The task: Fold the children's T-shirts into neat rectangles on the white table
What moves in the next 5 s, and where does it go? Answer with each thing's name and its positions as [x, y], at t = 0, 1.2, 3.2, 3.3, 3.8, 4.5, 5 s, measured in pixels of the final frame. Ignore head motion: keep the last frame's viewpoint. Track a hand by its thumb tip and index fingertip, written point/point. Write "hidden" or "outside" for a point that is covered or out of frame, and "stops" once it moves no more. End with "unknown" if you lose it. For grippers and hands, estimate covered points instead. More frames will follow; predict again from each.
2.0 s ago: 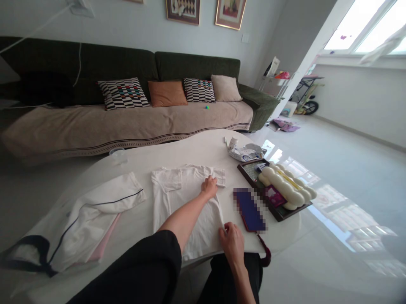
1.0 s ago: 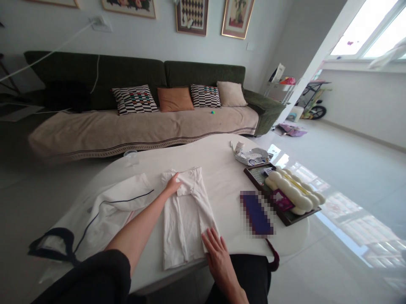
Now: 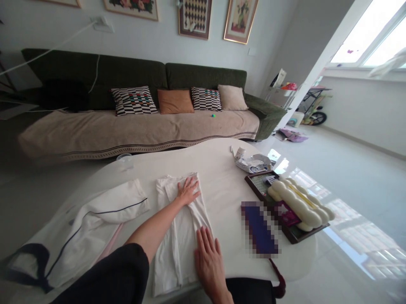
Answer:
white T-shirt with colorful cartoon print: [182, 232] [169, 242] [168, 240] [159, 247] [166, 243] [168, 246] [165, 255]
left hand: [201, 193]/[200, 184] [178, 292]/[182, 249] unknown
right hand: [200, 252]/[197, 231] [191, 266]/[198, 236] [196, 206]/[197, 196] [191, 215]/[190, 201] [186, 226]/[190, 207] [194, 206]/[198, 201] [192, 207]/[196, 202]

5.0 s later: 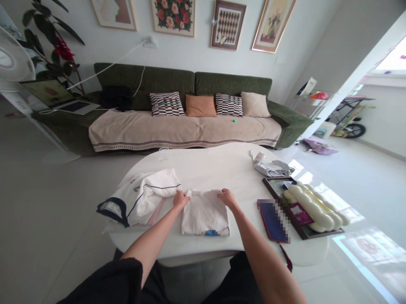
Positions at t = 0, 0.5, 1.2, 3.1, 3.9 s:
white T-shirt with colorful cartoon print: [205, 213] [211, 191] [212, 204] [238, 165] [240, 170]
left hand: [190, 199]/[186, 193] [192, 204]/[197, 199] [193, 211]/[197, 204] [181, 209]/[183, 200] [174, 210]/[179, 202]
right hand: [217, 193]/[219, 190] [238, 195]/[233, 190] [202, 231]/[196, 224] [236, 176]/[239, 171] [198, 242]/[202, 225]

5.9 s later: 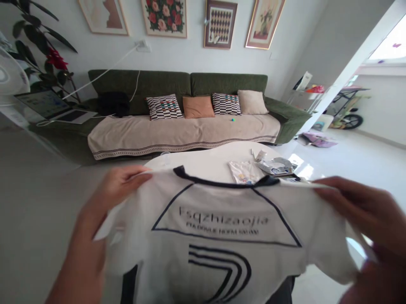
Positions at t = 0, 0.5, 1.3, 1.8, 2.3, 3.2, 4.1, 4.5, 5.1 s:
white number 7 jersey with navy trim: [222, 245] [212, 201] [212, 208] [212, 208] [212, 208] [220, 212] [224, 211] [213, 214] [224, 214]
white T-shirt with pink print: [111, 232] [111, 232] [148, 201] [145, 202] [141, 203] [140, 208] stops
left hand: [149, 177]/[150, 178] [196, 208]/[197, 196] [153, 214]/[153, 216] unknown
right hand: [298, 182]/[292, 181] [230, 204]/[228, 195] unknown

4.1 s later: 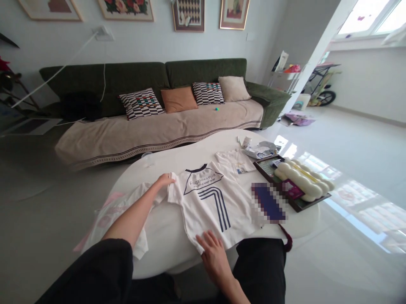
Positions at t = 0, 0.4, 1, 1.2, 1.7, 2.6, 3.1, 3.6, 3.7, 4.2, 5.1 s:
white number 7 jersey with navy trim: [214, 205] [203, 211] [214, 209] [214, 208] [213, 208] [207, 214] [208, 215] [195, 216] stops
left hand: [173, 182]/[172, 181] [155, 184]/[155, 186] [194, 166]/[193, 167] [198, 172]/[197, 167] [197, 199]/[196, 188] [194, 184]/[194, 177] [199, 186]/[195, 176] [182, 175]/[187, 180] [184, 176]/[188, 180] [186, 177]/[187, 177] [201, 192]/[201, 182]
right hand: [206, 254]/[195, 237] [177, 262]/[172, 251] [212, 245]/[213, 248] [212, 243]/[214, 250] [194, 250]/[192, 230] [235, 187]/[236, 186] [222, 177]/[223, 178] [187, 196]/[183, 191] [196, 207]/[192, 202] [226, 241]/[220, 240] [207, 245]/[204, 225]

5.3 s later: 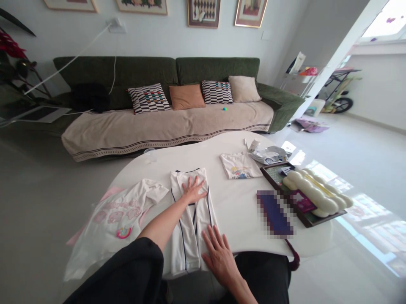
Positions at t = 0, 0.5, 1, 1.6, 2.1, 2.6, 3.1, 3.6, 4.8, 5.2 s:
white number 7 jersey with navy trim: [193, 220] [193, 218] [195, 220] [193, 220] [194, 220] [192, 243] [191, 218] [191, 215] stops
left hand: [207, 195]/[204, 181] [207, 192]/[202, 175] [206, 209]/[207, 193] [178, 275]/[177, 244] [176, 272]/[189, 253] outside/[178, 298] [175, 205]/[178, 197] [173, 196]/[174, 191] [189, 227]/[191, 210] [184, 196]/[183, 187]
right hand: [206, 255]/[203, 233] [205, 256]/[201, 233] [203, 255]/[201, 233] [213, 270]/[209, 242] [225, 267]/[203, 252] [228, 278]/[212, 271] [206, 196]/[204, 191] [206, 197]/[204, 187] unknown

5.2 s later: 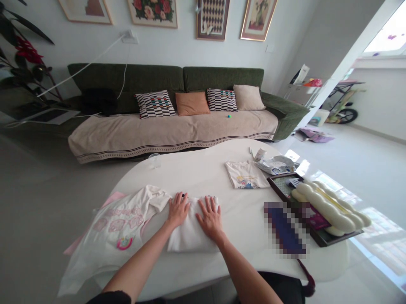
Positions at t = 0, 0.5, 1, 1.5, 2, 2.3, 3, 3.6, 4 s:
white number 7 jersey with navy trim: [194, 224] [201, 239] [200, 214] [206, 233] [209, 228] [212, 239] [216, 241] [220, 240] [244, 184]
left hand: [188, 204]/[187, 195] [182, 218]/[186, 209] [181, 211]/[184, 202] [190, 254]/[197, 243] [189, 223]/[191, 215] [216, 292]/[214, 267] [201, 247]/[199, 228] [206, 245]/[203, 226] [232, 188]/[228, 175]
right hand: [198, 214]/[200, 201] [208, 210]/[205, 202] [223, 201]/[219, 197] [230, 264]/[222, 257] [201, 265]/[200, 263] [224, 233]/[217, 229] [235, 246]/[239, 230] [242, 240]/[238, 232] [264, 187]/[260, 180]

